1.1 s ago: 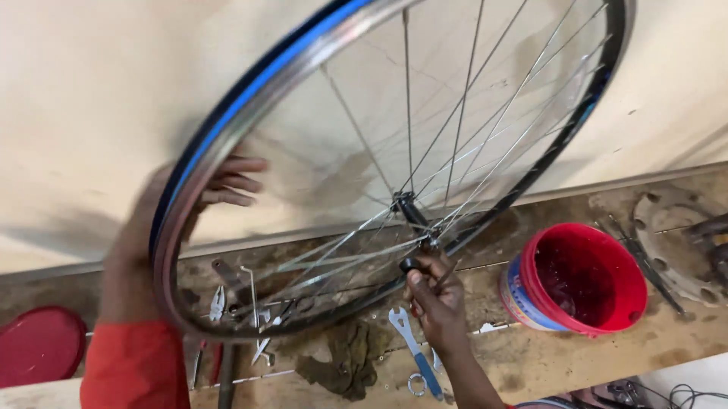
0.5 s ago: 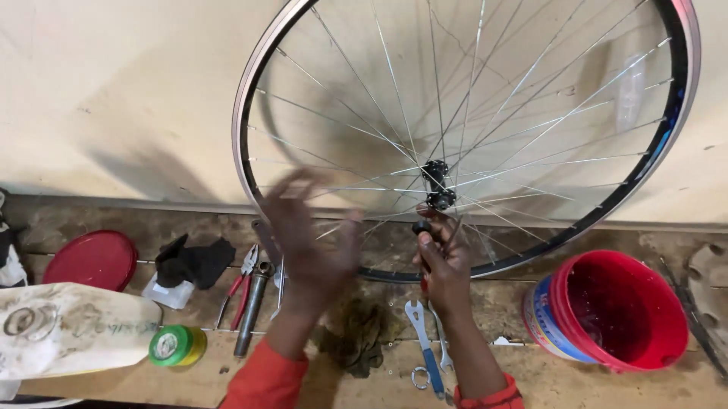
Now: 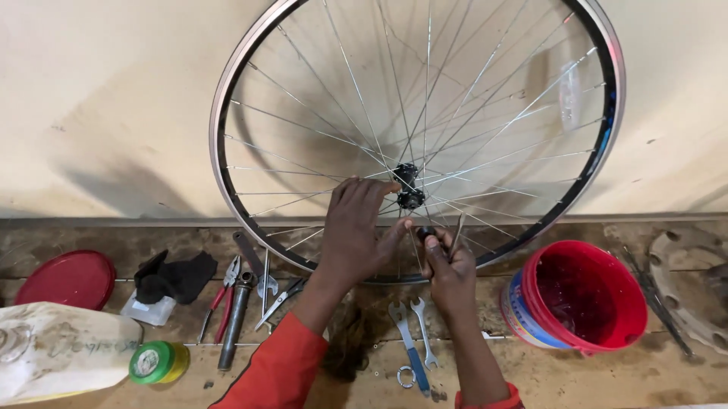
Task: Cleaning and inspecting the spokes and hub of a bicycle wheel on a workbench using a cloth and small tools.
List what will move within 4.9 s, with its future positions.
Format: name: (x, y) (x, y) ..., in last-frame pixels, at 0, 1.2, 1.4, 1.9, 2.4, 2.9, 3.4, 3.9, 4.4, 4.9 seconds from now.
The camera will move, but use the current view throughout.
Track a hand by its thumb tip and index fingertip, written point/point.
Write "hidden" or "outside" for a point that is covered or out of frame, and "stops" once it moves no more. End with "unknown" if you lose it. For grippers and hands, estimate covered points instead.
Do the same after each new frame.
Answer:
small flat screwdriver: (457, 234) (436, 204) (437, 205) (441, 197) (433, 186) (424, 198) (425, 199) (430, 202) (427, 201) (426, 188)
small black hub dust cap: (425, 233) (412, 200) (411, 201) (408, 201) (408, 199) hidden hidden hidden hidden hidden
left hand: (411, 221)/(399, 187) (406, 204)/(400, 206) (404, 204)/(398, 206) (401, 203)/(391, 187) (400, 203)/(388, 184) (404, 203)/(406, 195) (406, 205)/(411, 198) (415, 206)/(413, 199) (408, 209)/(411, 197) (400, 206)/(408, 191)
right hand: (428, 236)/(415, 234) (423, 200)/(423, 207) (423, 202)/(422, 207) (424, 195)/(440, 190) (415, 197)/(426, 191) (417, 198)/(427, 191) (418, 199)/(428, 190) (419, 199)/(424, 194) (417, 197)/(422, 193) (406, 195)/(421, 197)

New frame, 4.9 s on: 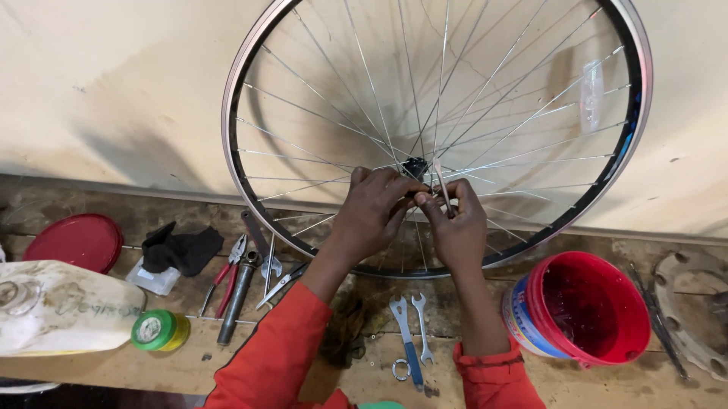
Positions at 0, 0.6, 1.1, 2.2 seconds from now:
small flat screwdriver: (442, 187) (447, 204) (448, 196) (452, 199)
left hand: (415, 203)/(425, 188) (415, 207)/(412, 184) (413, 202)/(409, 185) (402, 212)/(410, 187)

